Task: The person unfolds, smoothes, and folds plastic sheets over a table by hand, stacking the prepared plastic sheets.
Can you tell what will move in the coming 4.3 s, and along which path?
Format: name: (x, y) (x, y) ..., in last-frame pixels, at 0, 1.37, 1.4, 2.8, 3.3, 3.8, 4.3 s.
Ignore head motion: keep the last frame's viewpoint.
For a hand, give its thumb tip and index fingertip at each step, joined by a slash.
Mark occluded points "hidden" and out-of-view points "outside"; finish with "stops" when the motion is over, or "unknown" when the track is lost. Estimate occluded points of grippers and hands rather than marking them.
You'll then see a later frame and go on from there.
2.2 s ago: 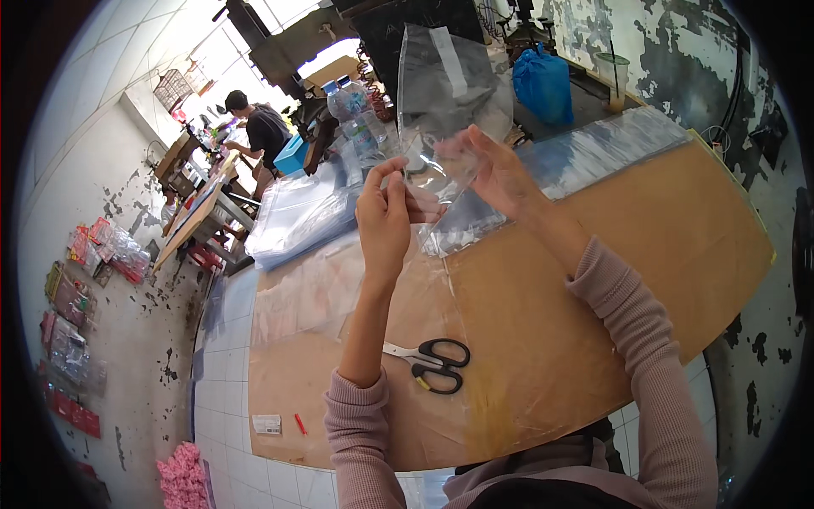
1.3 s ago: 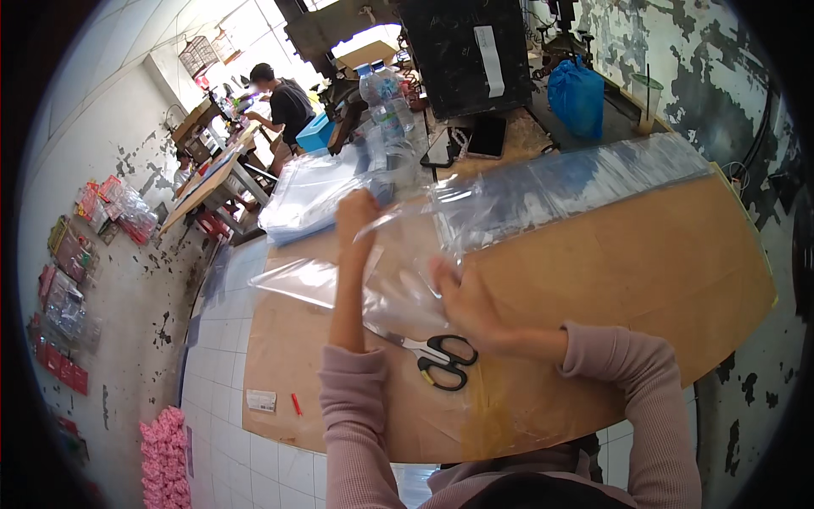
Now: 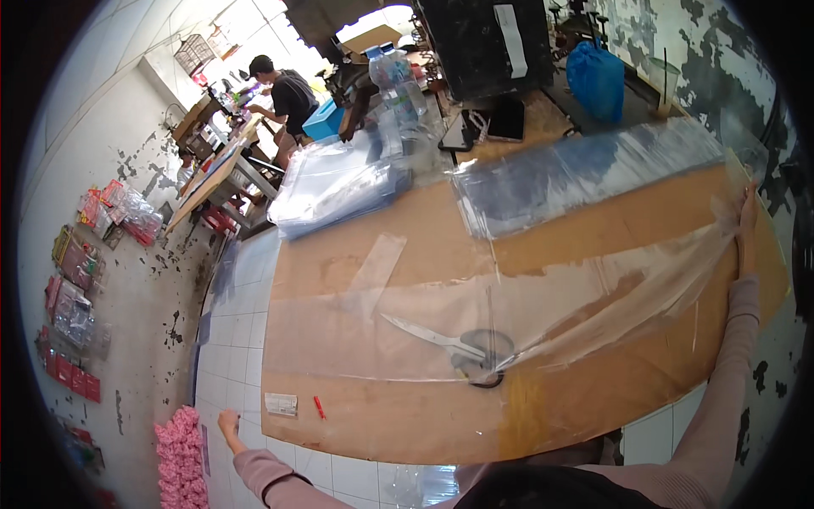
long clear plastic sheet: (617, 295) (620, 303) (618, 303) (624, 317) (604, 341) (605, 277) (590, 244)
long clear plastic sheet: (375, 331) (372, 328) (371, 329) (351, 348) (344, 313) (318, 282) (346, 303)
left hand: (232, 408)/(232, 412) (475, 370)/(477, 361) (477, 371)/(477, 363) (439, 312)/(430, 303) (445, 223)/(426, 243) (354, 189)/(345, 205) (428, 166)/(453, 183)
right hand: (747, 182)/(739, 190) (531, 349)/(514, 312) (530, 349)/(512, 311) (531, 346)/(545, 331) (462, 364)/(477, 357) (563, 292)/(557, 287) (588, 199)/(594, 209)

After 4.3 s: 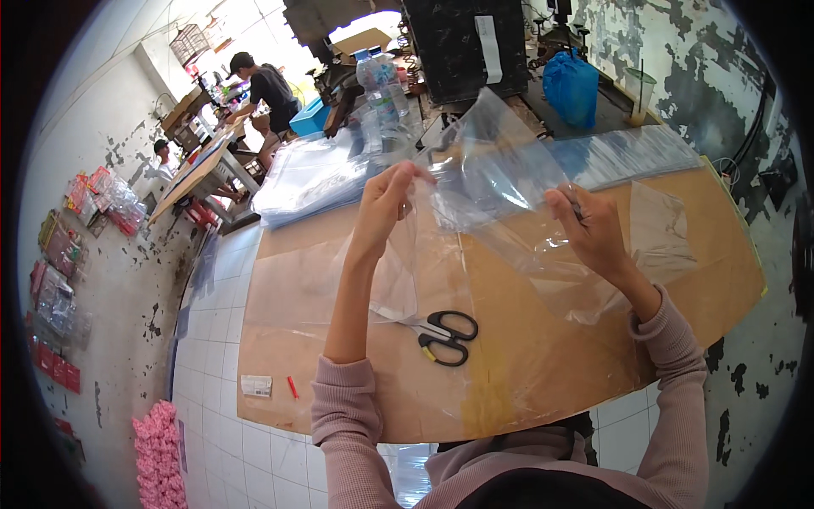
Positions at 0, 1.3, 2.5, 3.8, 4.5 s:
long clear plastic sheet: (553, 235) (587, 253) (582, 179) (576, 168) (576, 168)
long clear plastic sheet: (324, 282) (324, 282) (324, 282) (414, 241) (408, 245)
left hand: (405, 160)/(428, 177) (441, 226)/(447, 237) (441, 166)/(437, 172) (535, 244)/(537, 194) (503, 186)/(502, 183)
right hand: (549, 192)/(557, 202) (569, 200)/(572, 199) (700, 165)/(702, 172) (540, 174)/(544, 184) (549, 187)/(520, 161)

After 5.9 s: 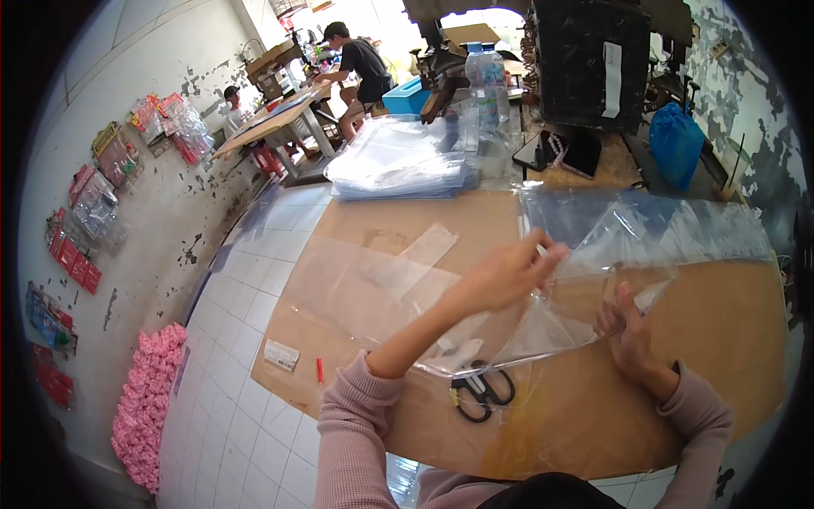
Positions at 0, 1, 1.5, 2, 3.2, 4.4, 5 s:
long clear plastic sheet: (490, 312) (484, 315) (475, 306) (596, 315) (632, 345) (661, 352) (650, 363)
left hand: (547, 254)/(542, 254) (529, 291)/(525, 289) (513, 226)/(510, 226) (434, 384)/(436, 381) (179, 367)/(181, 375) (549, 376)/(547, 375) (501, 433)/(500, 430)
right hand: (623, 283)/(615, 309) (583, 327)/(566, 324) (560, 350)/(551, 364) (716, 224)/(702, 247) (783, 297)/(773, 313) unknown

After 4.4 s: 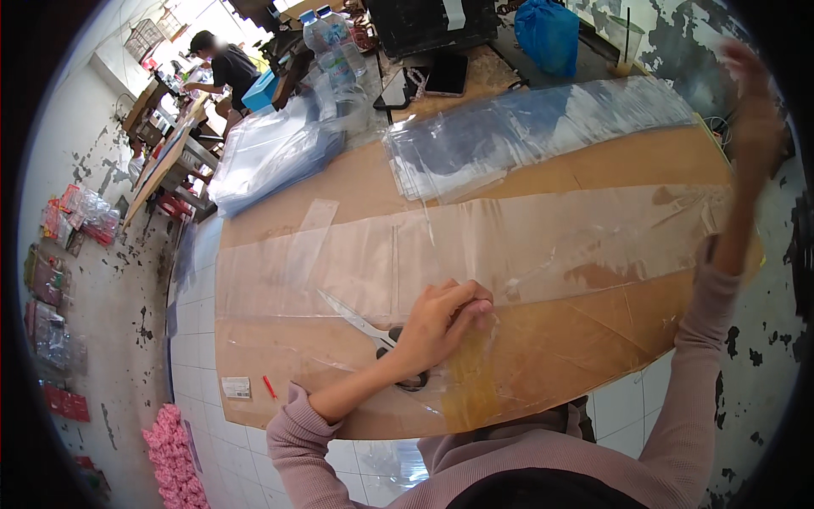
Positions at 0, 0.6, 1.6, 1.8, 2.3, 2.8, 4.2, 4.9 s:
long clear plastic sheet: (598, 242) (591, 251) (582, 248) (591, 248) (600, 285) (607, 273) (576, 274) (604, 241)
long clear plastic sheet: (331, 270) (331, 270) (331, 270) (331, 270) (331, 270) (333, 313) (276, 280) (266, 285)
left hand: (477, 307)/(475, 307) (447, 383)/(446, 380) (311, 376)/(301, 349) (410, 389)/(412, 337) (451, 365)/(464, 313) (454, 284)/(453, 238) (379, 207)/(370, 219) (381, 235)/(372, 244)

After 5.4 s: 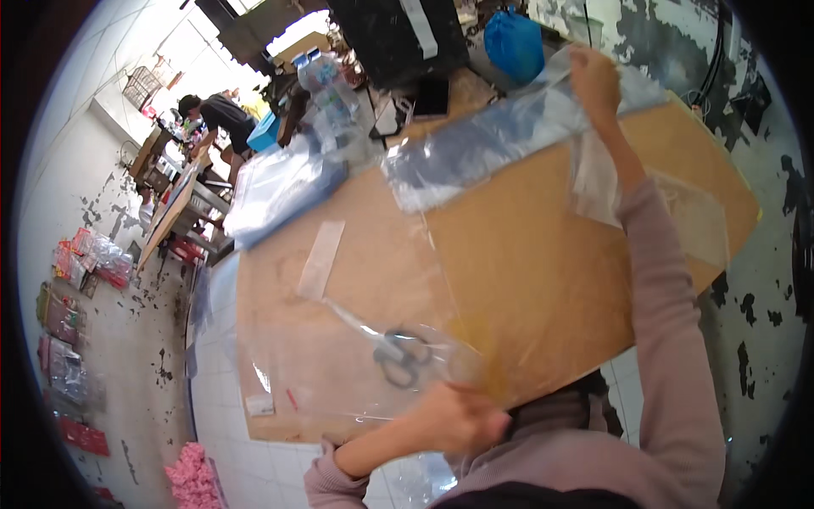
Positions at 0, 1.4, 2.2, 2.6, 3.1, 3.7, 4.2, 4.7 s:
long clear plastic sheet: (617, 185) (541, 114) (510, 120) stops
long clear plastic sheet: (356, 369) (299, 261) (363, 246) (367, 265) (381, 281) (365, 277) (374, 290) (364, 291)
left hand: (483, 397)/(465, 397) (394, 139)/(393, 151) (530, 196)/(532, 176) (566, 268)/(560, 254) (487, 209)/(474, 204) (497, 207)/(487, 208) (519, 219)/(506, 211) (503, 304)/(504, 289)
right hand: (513, 52)/(521, 63) (660, 87)/(659, 71) (527, 143)/(524, 148) (486, 195)/(483, 219) (497, 212)/(490, 212) (503, 201)/(503, 201) (511, 210)/(508, 219) (557, 271)/(571, 284)

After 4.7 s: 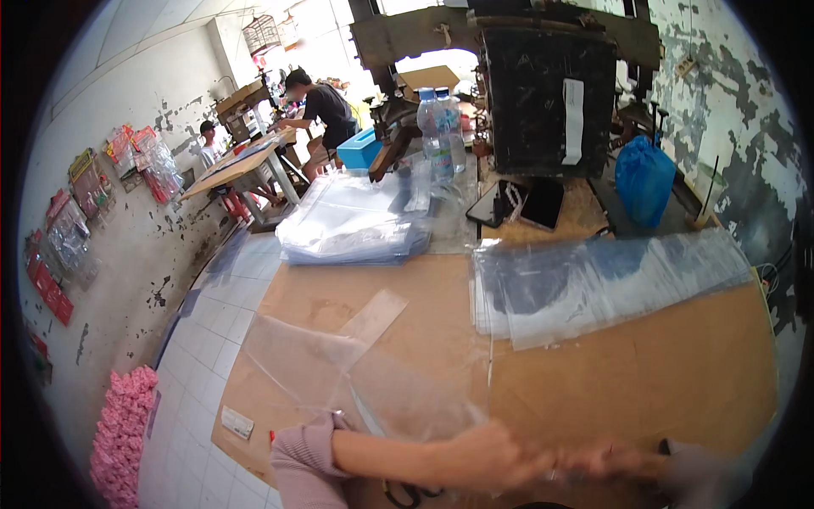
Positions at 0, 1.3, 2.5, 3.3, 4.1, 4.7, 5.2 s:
long clear plastic sheet: (388, 388) (344, 389) (419, 404) (420, 372) (448, 404) (458, 413) (444, 413)
left hand: (520, 465)/(527, 451) (443, 351)/(391, 346) (597, 386)/(586, 384) (539, 384)/(544, 370) (543, 408)/(548, 382) (542, 406)/(537, 397) (513, 467)/(507, 469)
right hand: (586, 463)/(590, 471) (749, 436)/(758, 425) (594, 398)/(564, 442) (682, 336)/(648, 369) (601, 365)/(593, 374) (601, 373)/(593, 390) (571, 408)/(569, 423)

